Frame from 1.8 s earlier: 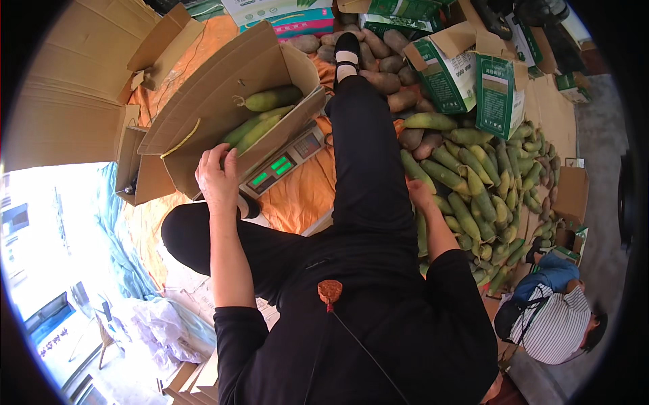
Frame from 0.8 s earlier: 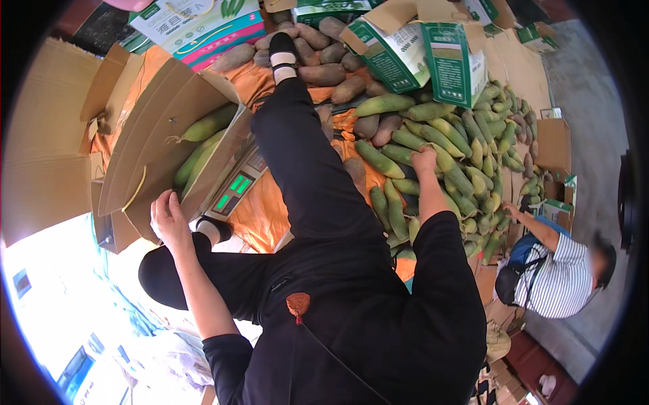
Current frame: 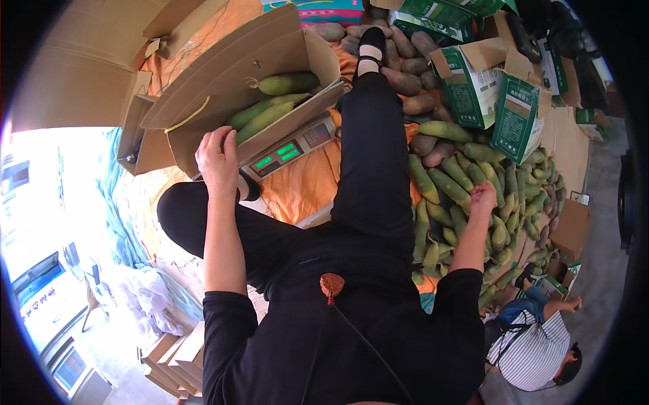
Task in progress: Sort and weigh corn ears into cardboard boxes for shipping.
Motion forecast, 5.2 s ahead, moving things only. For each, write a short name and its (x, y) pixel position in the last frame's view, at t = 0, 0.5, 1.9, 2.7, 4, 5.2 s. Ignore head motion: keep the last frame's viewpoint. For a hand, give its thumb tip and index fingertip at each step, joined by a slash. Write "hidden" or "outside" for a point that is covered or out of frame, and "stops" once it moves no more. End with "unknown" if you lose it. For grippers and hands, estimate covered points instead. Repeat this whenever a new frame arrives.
green radish with thin root tail: (457, 175) (470, 124) (236, 118) stops
long green radish: (423, 179) (423, 179) (423, 179) (423, 179) (431, 107) (145, 338)
left hand: (231, 133)/(229, 130) (232, 132)/(231, 131) (216, 136)/(216, 136) (212, 143)/(211, 140) (216, 142)/(216, 141) (186, 138)/(188, 130)
right hand: (483, 184)/(486, 178) (531, 149)/(534, 144) (454, 67)/(449, 63) (432, 176)/(432, 178) (430, 128)/(441, 111) (332, 43)/(343, 42)

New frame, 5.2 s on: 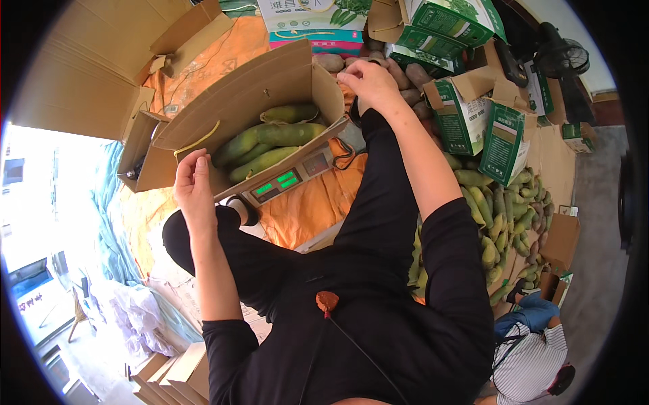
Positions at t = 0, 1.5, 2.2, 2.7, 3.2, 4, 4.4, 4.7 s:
open cardboard box with yellow cord handle: (253, 122) (168, 155) (186, 311) (221, 326) (192, 330) hidden hidden hidden
left hand: (200, 158)/(202, 150) (148, 203)/(148, 211) (200, 337)/(199, 342) (230, 348)/(231, 352) (246, 247)/(238, 242) (248, 266)/(244, 260) (248, 248)/(245, 241) (246, 235)/(244, 228)
right hand: (341, 77)/(350, 76) (247, 83)/(262, 81) (217, 259)/(223, 250) (196, 257)/(203, 251) (172, 228)/(177, 223) (421, 103)/(424, 98) (495, 116)/(496, 110) (509, 122)/(514, 108)

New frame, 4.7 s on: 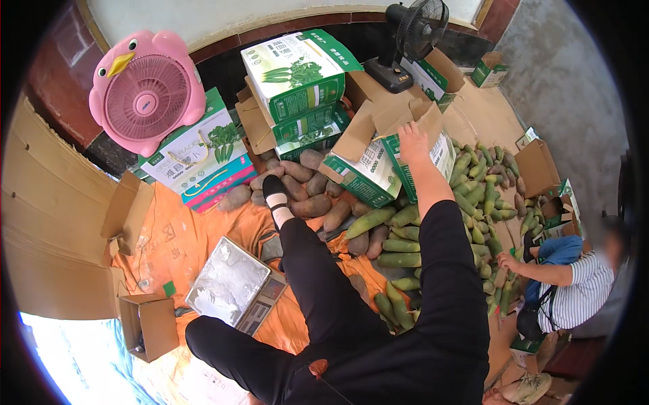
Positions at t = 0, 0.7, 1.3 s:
green and white printed carton: (421, 157) (410, 152) (401, 193)
left hand: (254, 366)/(250, 361) (229, 363)/(229, 361) (193, 367)/(193, 361)
right hand: (404, 143)/(401, 126) (431, 220)/(430, 220) (423, 197)/(427, 194)

